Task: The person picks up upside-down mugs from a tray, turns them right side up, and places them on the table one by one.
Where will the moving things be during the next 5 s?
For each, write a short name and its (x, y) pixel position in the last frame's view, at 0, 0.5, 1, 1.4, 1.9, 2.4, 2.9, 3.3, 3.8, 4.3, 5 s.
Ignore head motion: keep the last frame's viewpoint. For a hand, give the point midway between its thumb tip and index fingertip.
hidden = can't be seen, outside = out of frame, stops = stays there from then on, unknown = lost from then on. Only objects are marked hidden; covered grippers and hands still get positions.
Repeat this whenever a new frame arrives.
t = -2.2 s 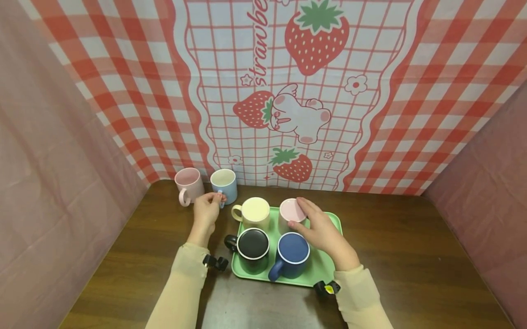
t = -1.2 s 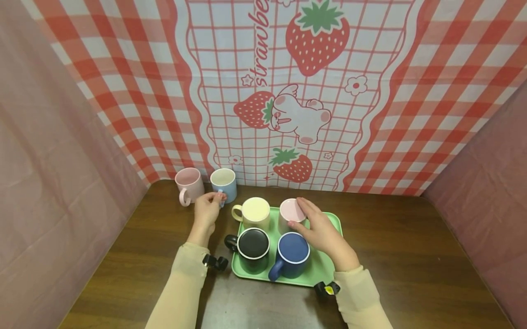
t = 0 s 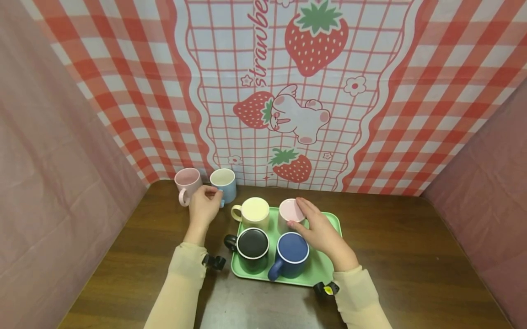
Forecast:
left hand: (224, 190) (238, 197) (245, 209) (246, 208) (246, 202) stops

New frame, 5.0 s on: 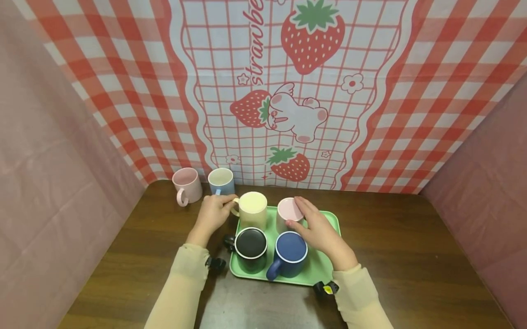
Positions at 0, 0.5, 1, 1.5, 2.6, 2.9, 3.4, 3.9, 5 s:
pale yellow mug: (253, 210) (258, 212) (256, 210) (252, 202) (251, 180) (251, 179) (256, 179) (256, 176) (264, 178)
left hand: (244, 199) (248, 201) (246, 198) (243, 193) (252, 195) (255, 197) (259, 198) (261, 196) (270, 199)

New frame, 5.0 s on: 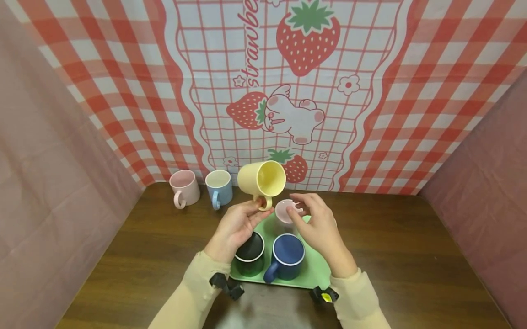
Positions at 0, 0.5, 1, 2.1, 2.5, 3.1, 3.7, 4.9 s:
pale yellow mug: (261, 180) (269, 183) (273, 184) (283, 184) (290, 184) (333, 185) (349, 188) (372, 198)
left hand: (267, 201) (274, 203) (279, 204) (292, 210) (289, 211) (267, 209) (263, 233) (263, 240)
right hand: (293, 203) (289, 205) (289, 209) (288, 207) (296, 204) (340, 202) (360, 201) (378, 205)

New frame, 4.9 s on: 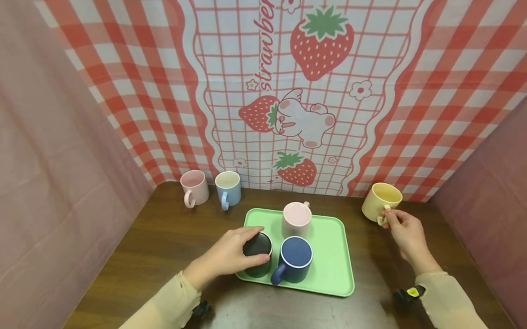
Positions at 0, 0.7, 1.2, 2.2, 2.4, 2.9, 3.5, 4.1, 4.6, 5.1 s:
black mug: (258, 253) (258, 253) (258, 253) (258, 253) (258, 253) (258, 253) (256, 255) (253, 251) (249, 234) (253, 217)
left hand: (271, 241) (271, 242) (272, 242) (264, 239) (251, 236) (244, 241) (242, 237) (240, 229) (236, 216) (238, 217)

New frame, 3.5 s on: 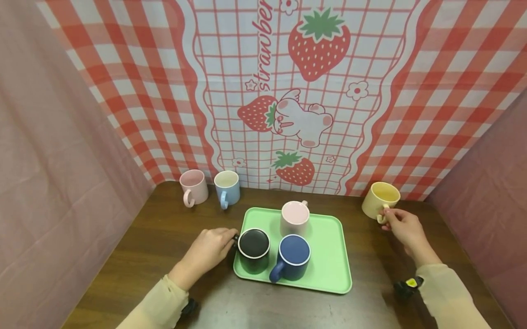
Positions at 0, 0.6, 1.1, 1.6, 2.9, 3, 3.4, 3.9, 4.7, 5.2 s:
black mug: (254, 250) (252, 245) (247, 230) (252, 213) (277, 185) (276, 186) (279, 185) (279, 183) stops
left hand: (241, 235) (239, 227) (235, 215) (237, 216) (279, 201) (279, 201) (280, 202) (283, 203) (287, 205) (290, 206)
right hand: (386, 210) (387, 210) (386, 210) (387, 210) (389, 210) (389, 208) (370, 196) (326, 191) (286, 207) (287, 205)

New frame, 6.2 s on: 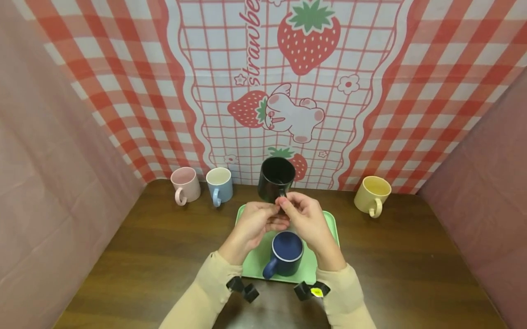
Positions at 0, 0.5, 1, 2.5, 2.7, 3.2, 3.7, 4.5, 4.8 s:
black mug: (277, 179) (279, 179) (280, 179) (325, 177) (330, 178) (334, 183) (332, 187) stops
left hand: (288, 208) (291, 209) (291, 209) (293, 229) (296, 234) (299, 243) stops
right hand: (281, 202) (285, 202) (287, 200) (330, 189) (333, 190) (337, 194) (334, 199) stops

